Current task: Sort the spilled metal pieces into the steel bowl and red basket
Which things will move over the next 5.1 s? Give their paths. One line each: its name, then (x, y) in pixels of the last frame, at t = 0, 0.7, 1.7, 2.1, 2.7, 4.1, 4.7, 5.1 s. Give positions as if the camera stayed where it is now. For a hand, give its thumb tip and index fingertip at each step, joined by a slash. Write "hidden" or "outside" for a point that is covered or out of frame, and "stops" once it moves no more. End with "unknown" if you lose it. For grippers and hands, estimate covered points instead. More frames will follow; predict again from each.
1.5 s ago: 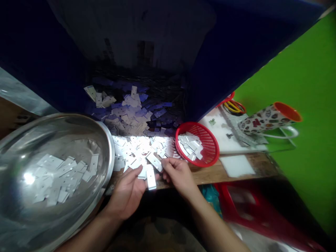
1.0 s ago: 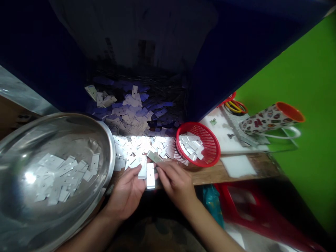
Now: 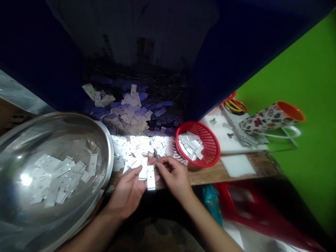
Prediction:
flat metal plate: (156, 155) (184, 147) hidden hidden hidden hidden hidden hidden
flat metal plate: (151, 177) (149, 176) (157, 162) (158, 161) (90, 180) hidden hidden hidden
handful of metal plates: (143, 169) (141, 168) (141, 167) (142, 168) (143, 161) (140, 169) stops
flat metal plate: hidden hidden hidden hidden hidden hidden (147, 162) (157, 160)
left hand: (144, 165)/(145, 154) (140, 164)/(145, 156) (139, 163)/(144, 151) (141, 167)/(145, 156) (141, 171)/(145, 166) (145, 167)/(148, 164) (146, 171)/(149, 169) (145, 169)/(147, 157)
right hand: (159, 164)/(158, 165) (183, 157)/(186, 154) (166, 162)/(166, 163) (167, 163)/(167, 162) (124, 175)/(117, 164) (190, 158)/(196, 148) (156, 174)/(150, 165) (162, 162)/(159, 165)

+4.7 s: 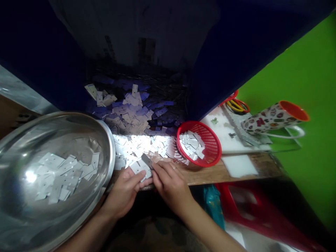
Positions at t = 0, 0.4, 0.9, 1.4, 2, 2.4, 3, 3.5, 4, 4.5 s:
handful of metal plates: (141, 169) (140, 169) (141, 168) (137, 168) (138, 166) (136, 167) (139, 169) (145, 176) (141, 172) (141, 171)
flat metal plate: (148, 161) (158, 159) hidden hidden hidden hidden hidden hidden hidden hidden
flat metal plate: hidden hidden hidden (145, 163) (153, 160) (146, 163) (150, 167) hidden hidden hidden
flat metal plate: hidden hidden hidden hidden hidden hidden hidden (152, 169) (159, 162) (161, 162)
left hand: (147, 169)/(150, 168) (146, 168)/(148, 156) (144, 167)/(145, 166) (144, 166)/(145, 164) (143, 165)/(145, 164) (142, 165)/(142, 165) (146, 168)/(143, 175) (147, 165)/(156, 162) (147, 171)/(152, 158) (147, 176)/(151, 156)
right hand: (156, 173)/(150, 164) (162, 161)/(160, 164) (172, 161)/(166, 155) (155, 171)/(150, 167) (160, 163)/(156, 165) (157, 174)/(152, 168) (162, 172)/(162, 170) (174, 164)/(172, 152) (163, 174)/(160, 170) (163, 173)/(166, 168)

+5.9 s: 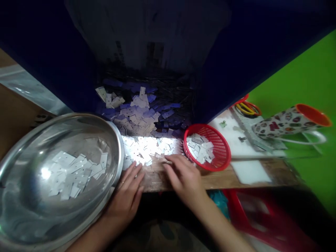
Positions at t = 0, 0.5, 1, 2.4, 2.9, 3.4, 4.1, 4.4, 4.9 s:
handful of metal plates: hidden hidden hidden (150, 132) (155, 166) (156, 173) stops
flat metal plate: hidden hidden hidden hidden hidden hidden (161, 160) (165, 159) (168, 158)
left hand: (141, 187)/(147, 171) (149, 175)/(146, 155) (151, 171)/(145, 153) (149, 171)/(148, 154) (151, 156)/(156, 148) (151, 173)/(161, 153) (155, 177)/(157, 157) stops
right hand: (169, 163)/(165, 156) (148, 132)/(155, 130) (141, 132)/(148, 130) (151, 123)/(154, 127) (157, 165)/(154, 169) (165, 175)/(163, 164) (171, 162)/(167, 166) (173, 158)/(173, 171) (176, 159)/(175, 171)

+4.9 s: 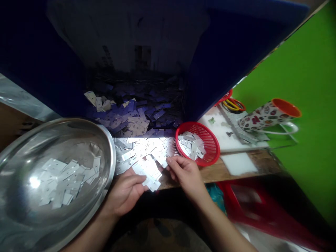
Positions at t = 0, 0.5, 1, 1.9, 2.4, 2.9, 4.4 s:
flat metal plate: (160, 157) (158, 158) (159, 158) (195, 153) stops
flat metal plate: hidden hidden hidden hidden hidden (149, 170) (153, 161)
left hand: (148, 176)/(150, 157) (146, 175)/(150, 158) (146, 174)/(149, 157) (149, 176)/(151, 159) (147, 175)/(148, 156) (145, 173)/(144, 154) (145, 173)/(141, 154)
right hand: (166, 157)/(167, 169) (164, 158)/(164, 168) (162, 169)/(159, 160) (154, 175)/(155, 168) (157, 171)/(157, 168) (164, 173)/(157, 170) (165, 173)/(154, 166)

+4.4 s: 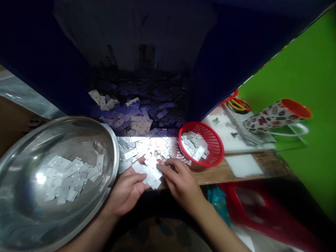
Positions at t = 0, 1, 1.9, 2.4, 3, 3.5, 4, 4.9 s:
flat metal plate: (156, 160) (158, 162) (163, 157) (164, 158) hidden hidden hidden hidden
flat metal plate: hidden (154, 169) (155, 169) (154, 169) (154, 167) (191, 145) hidden hidden
left hand: (148, 172)/(144, 152) (149, 174)/(147, 154) (149, 173)/(150, 153) (149, 173)/(150, 154) (149, 172)/(151, 153) (147, 173)/(150, 155) (148, 174)/(151, 156) (152, 170)/(153, 160)
right hand: (168, 173)/(157, 165) (164, 167)/(159, 165) (167, 160)/(166, 164) (171, 161)/(169, 161) (168, 179)/(155, 173) (203, 154)/(200, 146) (154, 185)/(151, 173) (157, 171)/(152, 172)

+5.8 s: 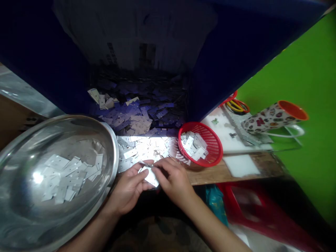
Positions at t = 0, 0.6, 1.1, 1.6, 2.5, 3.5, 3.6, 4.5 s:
flat metal plate: (146, 165) (157, 158) hidden hidden hidden hidden hidden hidden
flat metal plate: hidden hidden hidden (150, 168) (201, 141) hidden hidden hidden
flat metal plate: hidden hidden hidden hidden hidden (161, 162) (177, 153) (195, 138)
flat metal plate: hidden hidden hidden hidden hidden (147, 173) (147, 173) (155, 166)
right hand: (156, 169)/(153, 167) (164, 158)/(162, 167) (179, 167)/(173, 157) (159, 177)/(154, 167) (207, 151)/(213, 136) (171, 164)/(170, 171) (185, 158)/(183, 162) (164, 168)/(161, 166)

